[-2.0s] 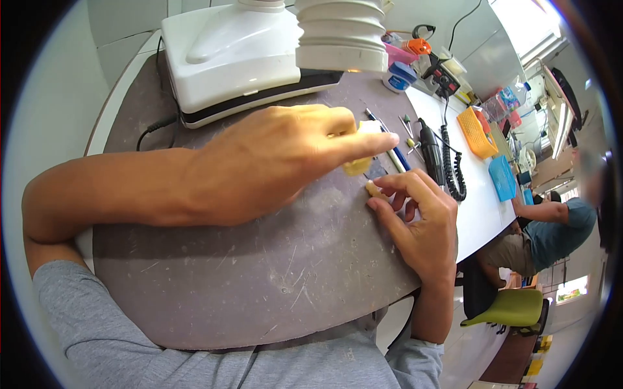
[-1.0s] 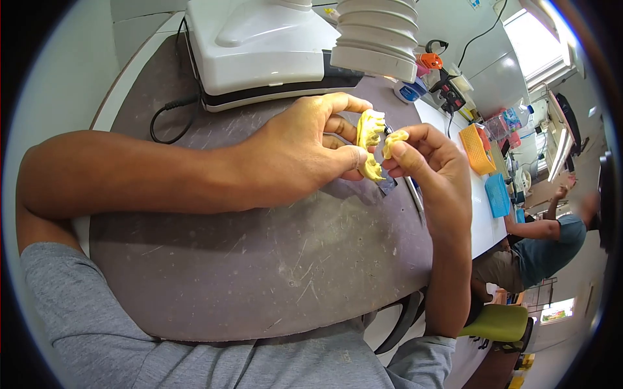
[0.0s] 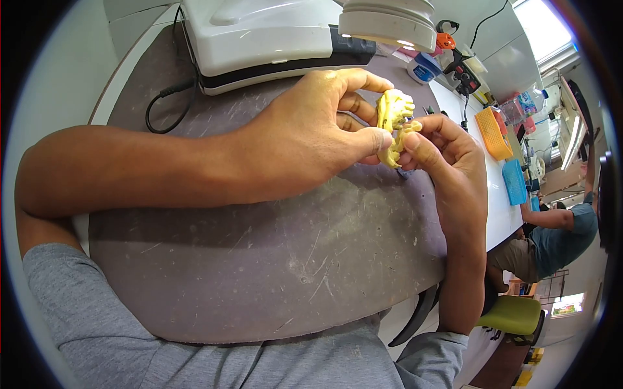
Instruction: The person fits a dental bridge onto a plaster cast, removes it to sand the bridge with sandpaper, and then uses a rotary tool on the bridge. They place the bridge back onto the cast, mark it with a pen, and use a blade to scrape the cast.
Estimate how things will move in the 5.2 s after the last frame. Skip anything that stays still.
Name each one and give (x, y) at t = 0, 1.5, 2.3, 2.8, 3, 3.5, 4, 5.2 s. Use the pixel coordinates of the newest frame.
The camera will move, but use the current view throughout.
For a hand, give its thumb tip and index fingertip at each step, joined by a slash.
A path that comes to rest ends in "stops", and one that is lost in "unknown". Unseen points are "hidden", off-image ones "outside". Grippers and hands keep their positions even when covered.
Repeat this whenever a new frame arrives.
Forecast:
left hand: (392, 139)/(396, 107) (398, 150)/(400, 109) (403, 154)/(402, 118) (396, 153)/(388, 117) (395, 156)/(399, 118) (395, 153)/(398, 114) (395, 150)/(398, 112) (394, 149)/(394, 116)
right hand: (408, 134)/(403, 130) (407, 142)/(404, 133) (410, 143)/(404, 134) (406, 145)/(403, 136) (404, 147)/(402, 137) stops

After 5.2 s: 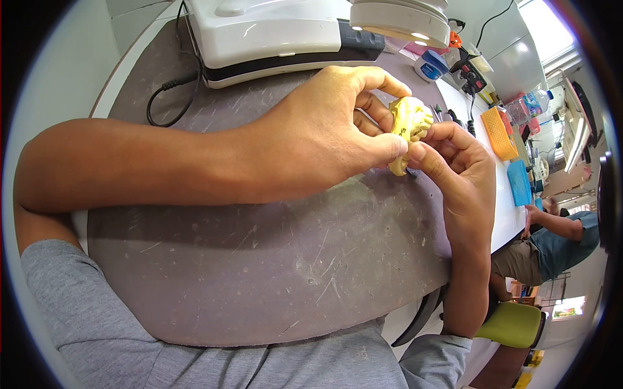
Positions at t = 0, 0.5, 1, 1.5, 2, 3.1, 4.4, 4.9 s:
yellow plaster dental cast: (407, 130) (407, 130) (409, 128) (412, 129) (411, 117) (419, 136) (410, 149) (407, 150)
small yellowish dental bridge: (416, 138) (415, 138) (418, 137) (420, 138) (396, 125) (397, 133) (392, 140) (390, 143)
left hand: (405, 147)/(404, 113) (407, 147)/(405, 110) (406, 145)/(408, 110) (409, 146)/(413, 110) (404, 125)/(409, 108) (414, 124)/(422, 131) (406, 136)/(392, 135) (405, 140)/(390, 139)
right hand: (411, 144)/(411, 135) (411, 146)/(413, 134) (419, 142)/(417, 136) (419, 143)/(418, 130) (416, 149)/(428, 97) (423, 147)/(441, 104) (406, 159)/(439, 127) (409, 161)/(436, 128)

